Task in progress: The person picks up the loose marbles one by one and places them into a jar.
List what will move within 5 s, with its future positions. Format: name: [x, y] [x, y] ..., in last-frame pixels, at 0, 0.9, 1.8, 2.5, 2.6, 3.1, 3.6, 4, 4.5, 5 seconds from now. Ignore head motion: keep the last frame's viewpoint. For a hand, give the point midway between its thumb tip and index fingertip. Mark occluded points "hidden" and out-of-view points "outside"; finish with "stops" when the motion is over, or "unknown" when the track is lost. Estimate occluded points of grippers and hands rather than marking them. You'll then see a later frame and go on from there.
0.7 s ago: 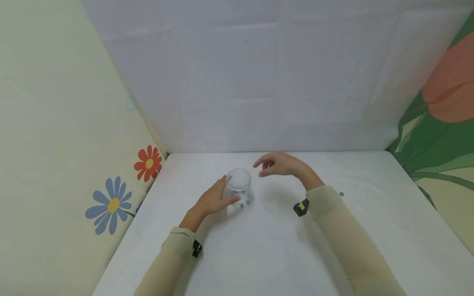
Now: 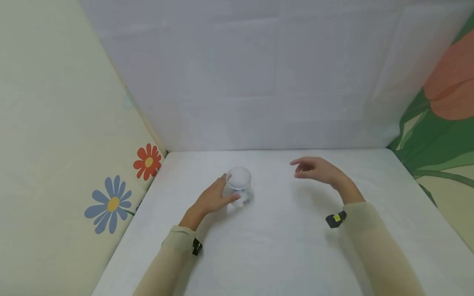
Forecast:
small blue-green glass marble: [342, 192] [342, 192] [342, 192] [343, 192] [343, 192] [338, 190] [327, 185] [317, 182] [305, 179] [291, 176]
right hand: [284, 170] [329, 183] [333, 192] [335, 193] [335, 193] [329, 191] [316, 185] [307, 183] [296, 180] [282, 177]

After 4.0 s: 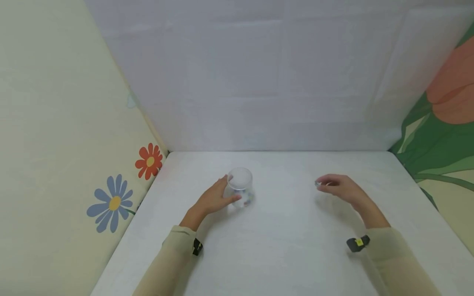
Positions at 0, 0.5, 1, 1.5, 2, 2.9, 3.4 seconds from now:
small blue-green glass marble: [318, 184] [306, 181] [292, 177] [280, 174] [267, 171] [251, 171] [245, 173]
right hand: [308, 184] [296, 182] [283, 178] [271, 175] [258, 172] [243, 172] [236, 174]

